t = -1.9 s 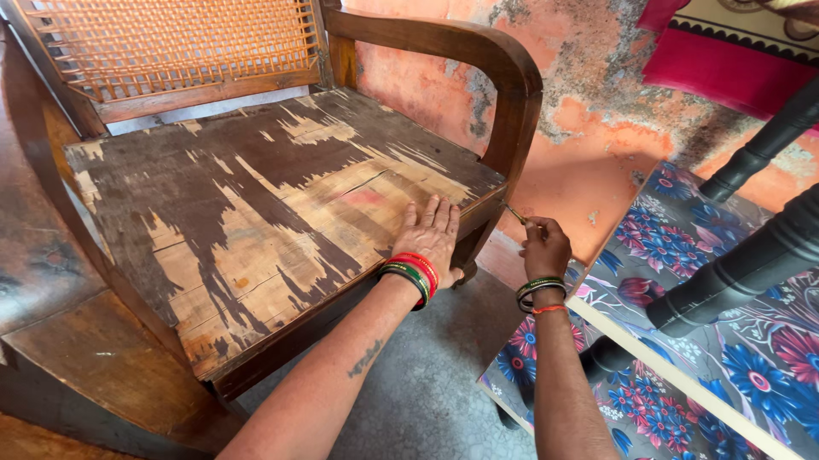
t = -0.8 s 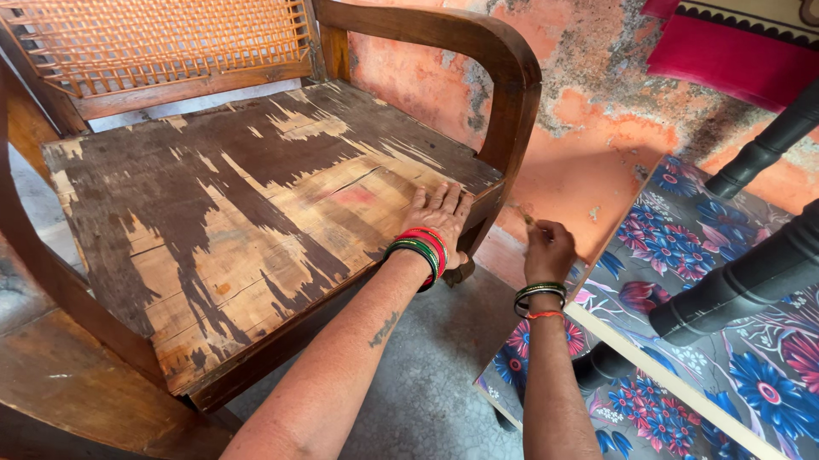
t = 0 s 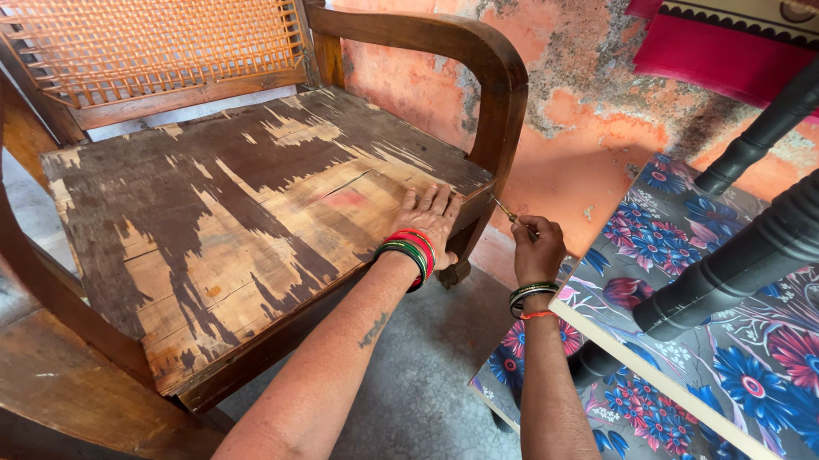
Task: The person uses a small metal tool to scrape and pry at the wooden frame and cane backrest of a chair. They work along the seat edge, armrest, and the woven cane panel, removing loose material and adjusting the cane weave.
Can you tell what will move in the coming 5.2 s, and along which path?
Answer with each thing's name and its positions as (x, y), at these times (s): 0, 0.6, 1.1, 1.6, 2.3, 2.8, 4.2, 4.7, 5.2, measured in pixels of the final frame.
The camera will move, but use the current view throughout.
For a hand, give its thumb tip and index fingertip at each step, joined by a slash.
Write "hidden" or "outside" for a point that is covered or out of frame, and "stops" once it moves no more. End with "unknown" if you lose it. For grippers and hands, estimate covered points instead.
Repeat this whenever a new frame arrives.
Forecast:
small brass-colored screwdriver: (508, 212) (521, 225) (534, 224) (523, 225) (487, 218) (423, 251) (416, 276) (418, 267) (417, 270)
left hand: (453, 259)/(456, 191) (458, 218)/(486, 184) (478, 242)/(502, 210) (463, 282)/(461, 261) (404, 309)/(399, 291) (323, 386)/(323, 360) (312, 389)/(324, 353) (353, 365)/(355, 289) (365, 379)/(356, 294)
right hand: (516, 226)/(522, 221) (529, 236)/(535, 234) (541, 237)/(545, 236) (527, 235)/(533, 232) (498, 229)/(498, 231) (437, 271)/(437, 265) (431, 291)/(437, 280) (432, 274)/(433, 263) (431, 280)/(428, 266)

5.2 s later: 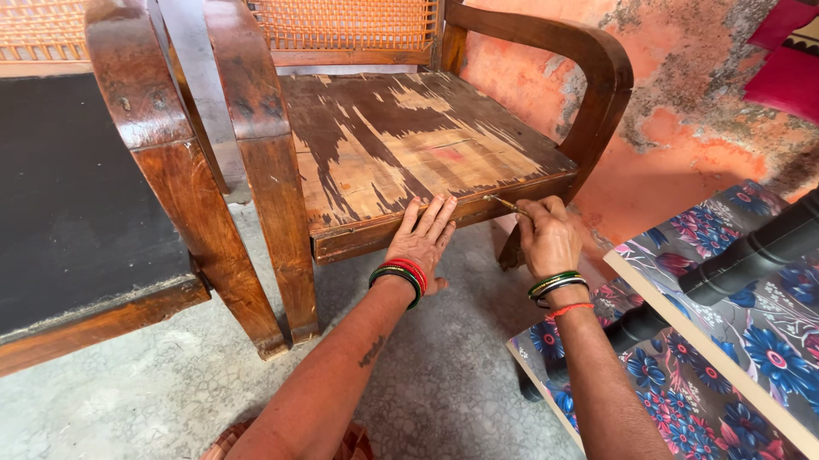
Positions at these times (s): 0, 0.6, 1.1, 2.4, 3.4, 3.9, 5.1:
small brass-colored screwdriver: (509, 206) (513, 209) (509, 207) (378, 253) (367, 247) (389, 248) (334, 270)
left hand: (446, 285)/(453, 219) (449, 286)/(456, 219) (448, 286)/(454, 220) (324, 323)/(337, 288) (307, 326)/(320, 298) (281, 333)/(300, 301) (220, 402)/(248, 366)
right hand: (519, 215)/(519, 204) (517, 218)/(526, 202) (513, 211)/(526, 217) (390, 262)/(394, 249) (366, 255)/(378, 237) (388, 255)/(401, 238) (343, 264)/(376, 273)

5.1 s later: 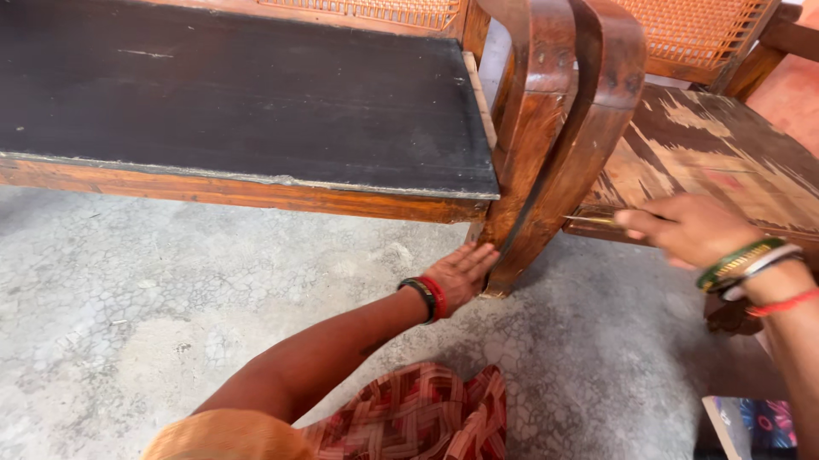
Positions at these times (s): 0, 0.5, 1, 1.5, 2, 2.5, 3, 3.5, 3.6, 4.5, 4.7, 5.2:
small brass-colored screwdriver: (604, 222) (559, 240) (554, 221) (541, 217) (577, 220) (622, 176) (645, 91) (632, 77) (628, 75) (618, 76) stops
black seat cover sheet: (211, 102) (211, 102) (280, 77) (253, 85) (226, 74) (229, 86) stops
left hand: (456, 289)/(479, 275) (479, 245)/(506, 221) (466, 197)/(516, 172) (472, 176)/(503, 145) (500, 220)/(502, 172) (547, 182)/(529, 119) (561, 170)/(544, 90) stops
right hand: (623, 218)/(639, 240) (570, 252)/(577, 248) (564, 233)/(568, 235) (551, 230)/(555, 233) (586, 234)/(592, 234) (631, 196)/(637, 184) (658, 103)/(665, 90) (651, 83)/(662, 72) (642, 76)/(664, 76) (625, 74)/(654, 68) (612, 88)/(651, 63) (626, 77)/(652, 81)

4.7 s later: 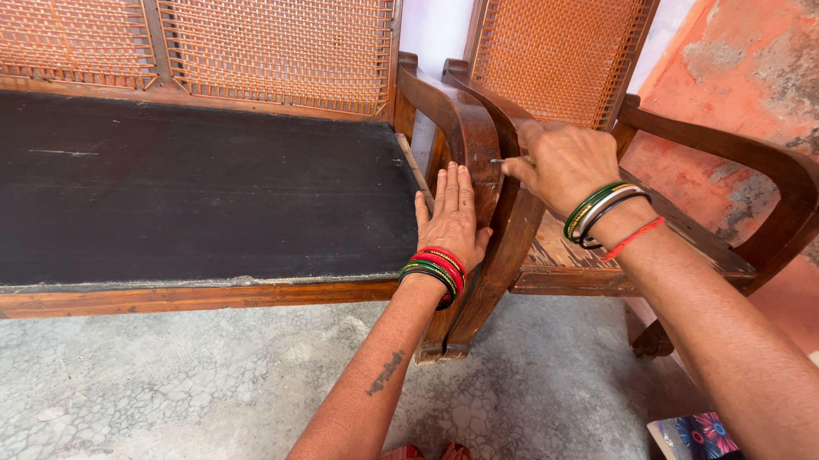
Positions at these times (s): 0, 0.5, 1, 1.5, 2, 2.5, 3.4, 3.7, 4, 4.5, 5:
small brass-colored screwdriver: (511, 160) (512, 159) (526, 161) (510, 160) (494, 157) (498, 157) (491, 159) (489, 158) (495, 159) (492, 155) (487, 157)
right hand: (508, 168)/(532, 147) (516, 159)/(536, 160) (536, 167)/(550, 163) (524, 169)/(525, 155) (524, 163)/(509, 155) (511, 149)/(514, 152) (497, 149)/(506, 149) (505, 165)/(505, 158) (494, 164)/(508, 167) (494, 150)/(506, 160) (496, 155)/(506, 154)

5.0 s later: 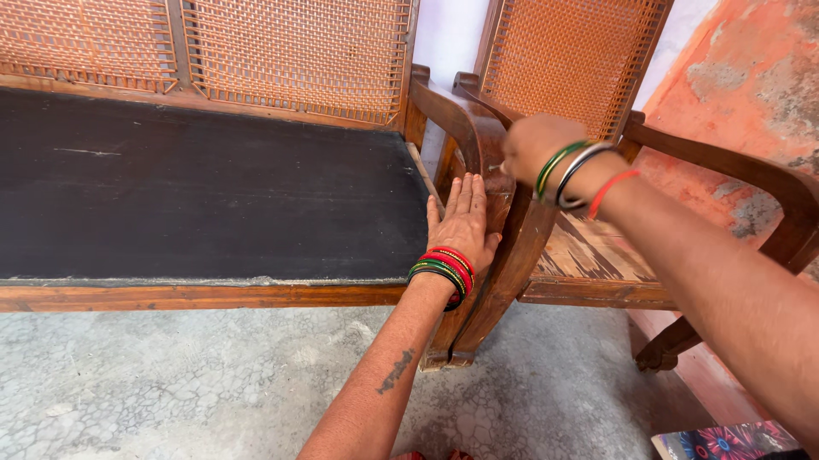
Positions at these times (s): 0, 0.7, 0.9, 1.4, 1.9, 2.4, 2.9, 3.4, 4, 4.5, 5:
small brass-colored screwdriver: (500, 167) (505, 169) (510, 172) (524, 181) (481, 164) (493, 171) (498, 152) (500, 171) (498, 161) (500, 166) (501, 149)
left hand: (494, 239)/(474, 175) (494, 239)/(474, 177) (495, 235)/(476, 176) (521, 202)/(515, 173) (494, 171)/(490, 156) (508, 173)/(502, 156) (519, 162)/(505, 147) (522, 174)/(515, 151) (518, 165)/(509, 140) (527, 164)/(513, 140) (522, 161)/(500, 142)
right hand: (510, 166)/(519, 164) (513, 169)/(518, 174) (513, 168)/(517, 168) (514, 170)/(516, 171) (536, 155)/(536, 160) (484, 213)/(525, 154) stops

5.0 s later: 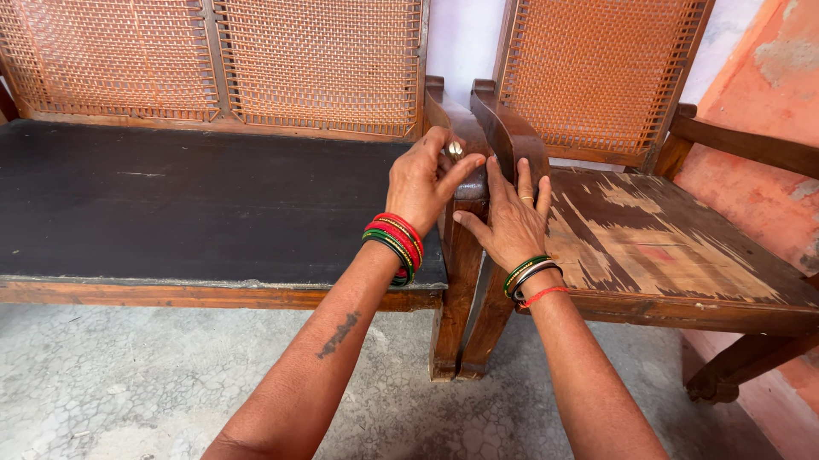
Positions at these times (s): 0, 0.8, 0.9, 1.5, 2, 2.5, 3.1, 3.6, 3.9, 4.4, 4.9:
small brass-colored screwdriver: (454, 151) (458, 142) (459, 145) (468, 152) (488, 161) (576, 124) (659, 142) (643, 147) (610, 147) (592, 141) (574, 140)
left hand: (476, 162)/(454, 143) (486, 148)/(465, 130) (485, 152)/(469, 128) (485, 163)/(463, 148) (487, 169)/(483, 151) (572, 146)/(568, 117) (603, 167)/(600, 153) (562, 182)/(555, 145) (567, 178)/(544, 137) (556, 168)/(540, 136) (581, 165)/(565, 141)
right hand: (452, 215)/(498, 157) (452, 212)/(496, 153) (450, 212)/(495, 153) (452, 213)/(496, 154) (452, 215)/(490, 162) (569, 159)/(568, 131) (679, 132)/(671, 137) (662, 147)/(662, 137) (621, 153)/(620, 148) (602, 147)/(601, 143) (589, 140)/(582, 145)

